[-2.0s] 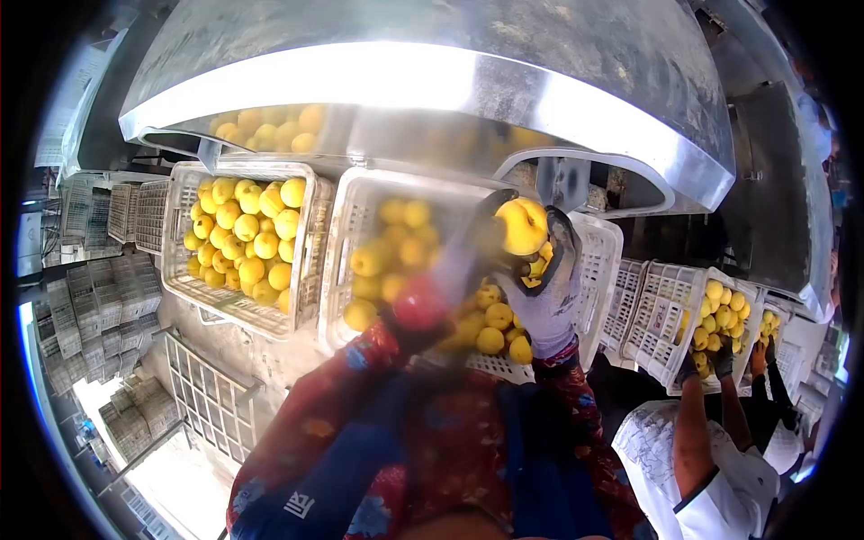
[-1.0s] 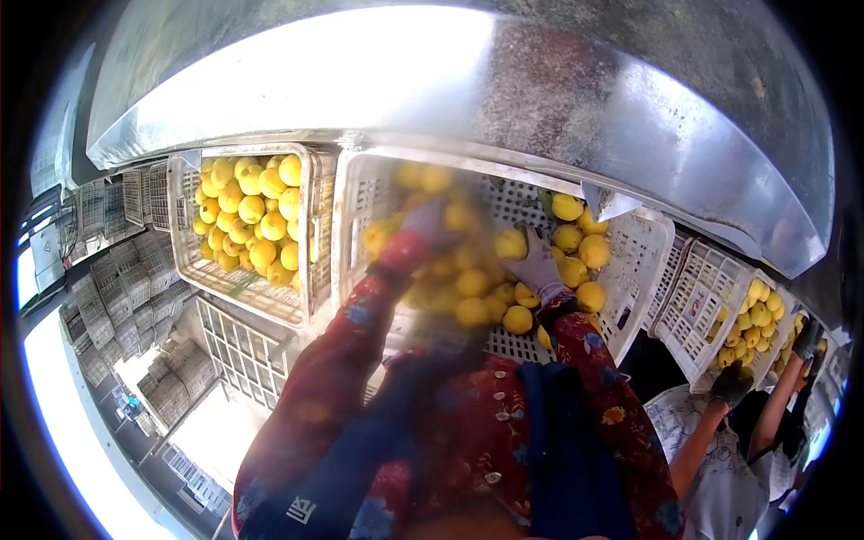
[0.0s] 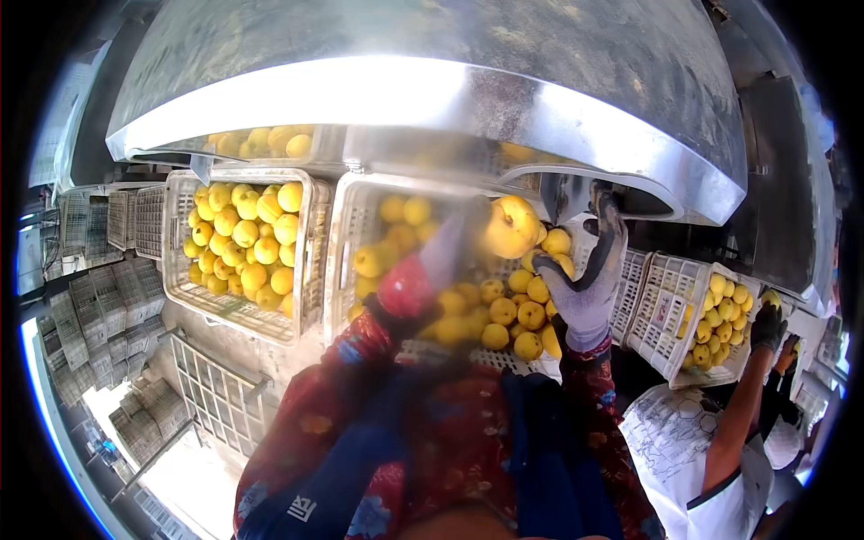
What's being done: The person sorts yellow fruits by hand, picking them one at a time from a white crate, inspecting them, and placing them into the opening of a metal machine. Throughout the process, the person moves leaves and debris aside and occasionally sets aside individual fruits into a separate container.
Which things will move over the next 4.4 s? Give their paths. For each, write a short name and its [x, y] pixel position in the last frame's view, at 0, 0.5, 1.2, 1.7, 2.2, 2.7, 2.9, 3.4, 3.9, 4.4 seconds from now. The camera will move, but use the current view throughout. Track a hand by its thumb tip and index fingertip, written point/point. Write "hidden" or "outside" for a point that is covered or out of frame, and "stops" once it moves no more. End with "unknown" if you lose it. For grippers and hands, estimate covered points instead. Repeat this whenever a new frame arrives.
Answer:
yellow fruit: hidden hidden [494, 281] [511, 257] hidden hidden hidden hidden hidden hidden
yellow fruit: hidden hidden hidden [470, 235] [499, 212] [573, 194] hidden hidden hidden hidden
yellow fruit: hidden hidden hidden hidden hidden hidden hidden hidden [487, 246] [514, 228]
left hand: [493, 254]/[500, 211] [440, 217]/[410, 201] [461, 226]/[451, 211] [464, 238]/[479, 226] [491, 244]/[495, 195] [478, 221]/[478, 198] [478, 234]/[470, 215] [478, 251]/[470, 232] [512, 268]/[507, 246] [513, 260]/[512, 186]
right hand: [548, 243]/[598, 200] [586, 183]/[621, 168] [493, 282]/[505, 259] [495, 283]/[531, 240] [584, 188]/[619, 166] [562, 200]/[595, 173] [588, 201]/[617, 179] [514, 257]/[525, 244] [518, 292]/[557, 251] [574, 205]/[617, 183]

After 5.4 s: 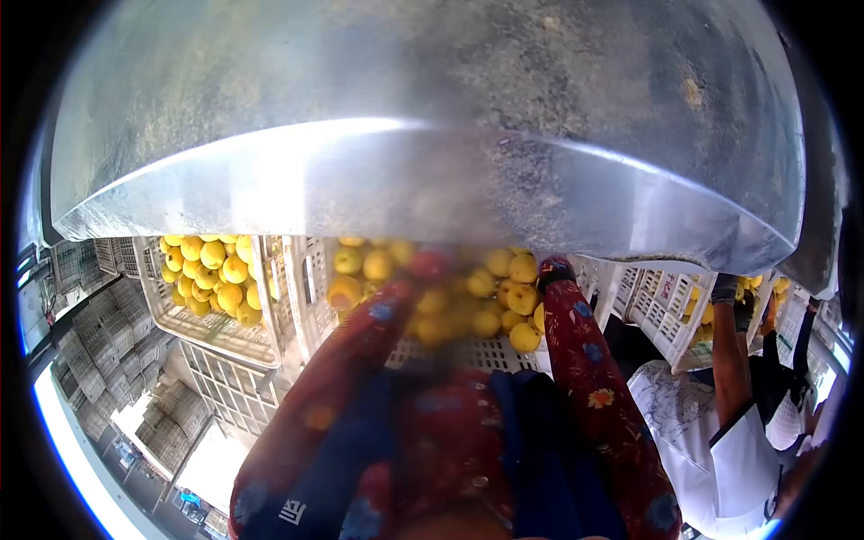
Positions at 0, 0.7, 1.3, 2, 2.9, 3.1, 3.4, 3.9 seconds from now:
yellow fruit: hidden [521, 353] [579, 186] hidden hidden hidden hidden hidden
yellow fruit: hidden [452, 328] [468, 298] hidden hidden hidden hidden hidden
yellow fruit: hidden hidden hidden hidden [524, 290] [523, 318] [558, 250] hidden
yellow fruit: hidden hidden hidden hidden [465, 280] [463, 290] [461, 295] [528, 277]
left hand: [469, 259]/[467, 230] [447, 355]/[462, 285] [459, 333]/[445, 245] [470, 265]/[464, 238] [471, 299]/[469, 272] [469, 312]/[458, 268] [463, 328]/[447, 247] [499, 305]/[507, 240]
right hand: [538, 240]/[543, 222] [495, 381]/[560, 335] [544, 180]/[629, 150] [570, 196]/[631, 168] [508, 332]/[555, 265] [512, 363]/[556, 296] [521, 272]/[603, 251] [507, 309]/[571, 271]

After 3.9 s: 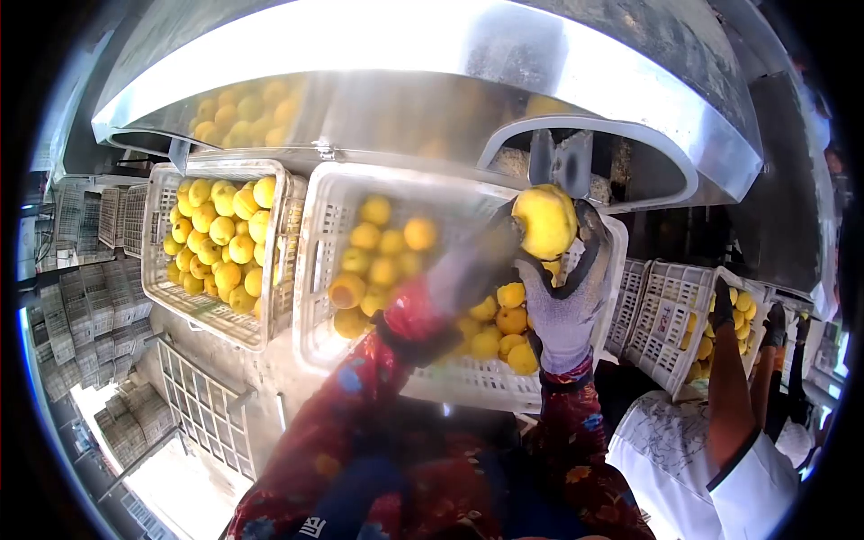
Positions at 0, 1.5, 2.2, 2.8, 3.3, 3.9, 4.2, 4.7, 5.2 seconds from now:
yellow fruit: hidden [546, 263] [544, 263] [531, 285] [525, 332] [570, 158] hidden hidden hidden
yellow fruit: hidden hidden hidden hidden [477, 265] [477, 216] [505, 213] [542, 189] [566, 172]
yellow fruit: hidden hidden hidden hidden hidden hidden hidden [458, 257] [493, 246]
left hand: [518, 248]/[525, 196] [500, 271]/[514, 250] [501, 274]/[512, 251] [486, 277]/[489, 253] [481, 304]/[453, 227] [487, 267]/[449, 163] [490, 259]/[488, 179] [466, 238]/[471, 180] [492, 292]/[485, 208]
right hand: [524, 257]/[583, 207] [527, 292]/[530, 258] [528, 294]/[527, 257] [518, 309]/[545, 259] [514, 387]/[568, 298] [550, 170]/[599, 148] [513, 284]/[561, 188] [520, 231]/[583, 172] [547, 193]/[603, 156]

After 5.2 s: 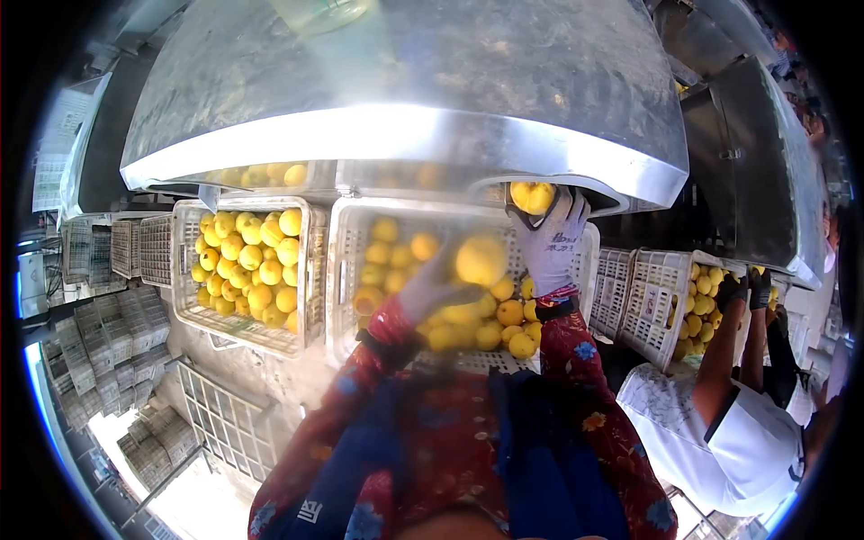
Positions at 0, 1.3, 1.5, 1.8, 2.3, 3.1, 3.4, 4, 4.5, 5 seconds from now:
yellow fruit: [481, 259] [469, 269] [466, 245] [492, 235] [535, 185] hidden hidden hidden hidden hidden
yellow fruit: hidden hidden hidden hidden hidden hidden [464, 288] [474, 243] [516, 238] hidden
left hand: [482, 292]/[473, 231] [478, 277]/[479, 225] [464, 266]/[466, 216] [493, 259]/[479, 222] [458, 244]/[455, 227] [450, 337]/[457, 301] [464, 310]/[457, 257] [459, 261]/[453, 213] [489, 237]/[493, 208] [494, 292]/[497, 273]
right hand: [520, 213]/[560, 182] [527, 199]/[564, 179] [538, 192]/[562, 173] [482, 278]/[521, 226] [513, 182]/[558, 166] [501, 297]/[507, 263] [501, 325]/[526, 269] [535, 199]/[570, 183] [505, 272]/[549, 229] [559, 207]/[571, 191]

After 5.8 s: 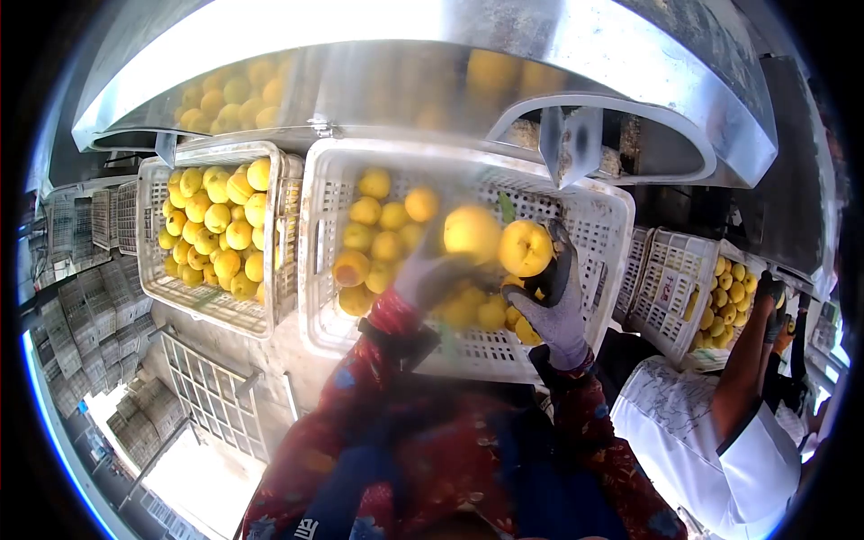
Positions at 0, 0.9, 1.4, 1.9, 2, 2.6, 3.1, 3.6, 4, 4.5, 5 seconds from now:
yellow fruit: [525, 248] [592, 121] hidden hidden hidden hidden hidden hidden hidden hidden hidden
yellow fruit: [471, 234] [501, 205] [589, 160] hidden hidden hidden hidden hidden hidden hidden hidden
yellow fruit: hidden hidden hidden hidden hidden [479, 267] [539, 305] [599, 124] hidden hidden hidden
yellow fruit: hidden hidden hidden hidden hidden [430, 260] [467, 281] [499, 198] [578, 174] hidden hidden
left hand: [468, 257]/[470, 209] [496, 256]/[467, 145] [501, 223]/[500, 163] [480, 322]/[495, 303] [476, 323]/[491, 303] [431, 282]/[425, 241] [472, 322]/[456, 238] [489, 235]/[499, 165] [521, 246]/[524, 196] [455, 294]/[456, 278] [460, 252]/[454, 222]
right hand: [512, 292]/[540, 232] [569, 125]/[630, 116] [563, 187]/[629, 156] [519, 259]/[524, 248] [510, 286]/[513, 279] [478, 287]/[482, 244] [512, 353]/[576, 276] [564, 145]/[622, 122] [547, 204]/[616, 161] [588, 202]/[612, 180] [511, 258]/[526, 227]

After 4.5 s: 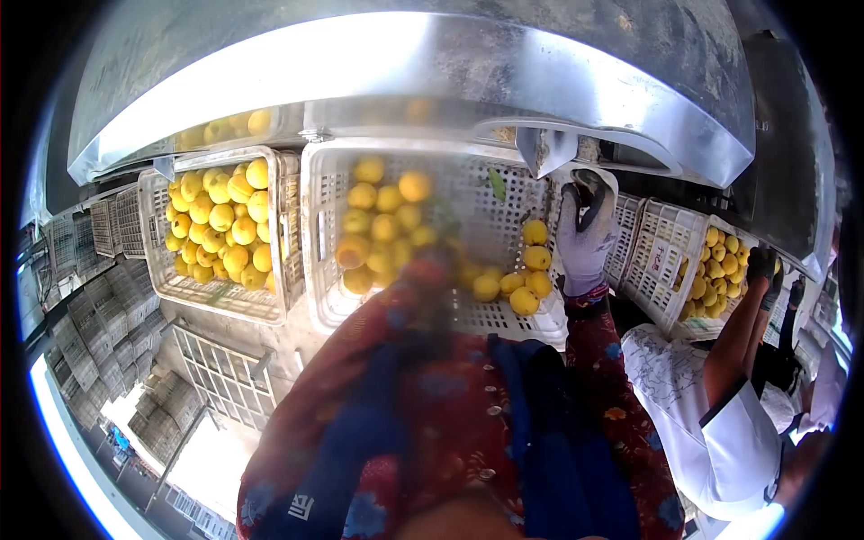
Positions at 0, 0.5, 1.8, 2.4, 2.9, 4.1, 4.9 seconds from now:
yellow fruit: hidden [439, 227] [519, 203] hidden hidden hidden hidden
yellow fruit: hidden hidden hidden hidden [408, 196] [480, 198] hidden
left hand: [451, 268]/[452, 252] [449, 237]/[443, 207] [495, 226]/[493, 159] [466, 211]/[467, 186] [417, 207]/[404, 188] [481, 233]/[462, 159] [454, 252]/[450, 220]
right hand: [566, 190]/[589, 169] [499, 236]/[514, 205] [496, 245]/[554, 184] [515, 212]/[538, 184] [449, 252]/[457, 225] [524, 232]/[578, 184] [559, 125]/[600, 106]

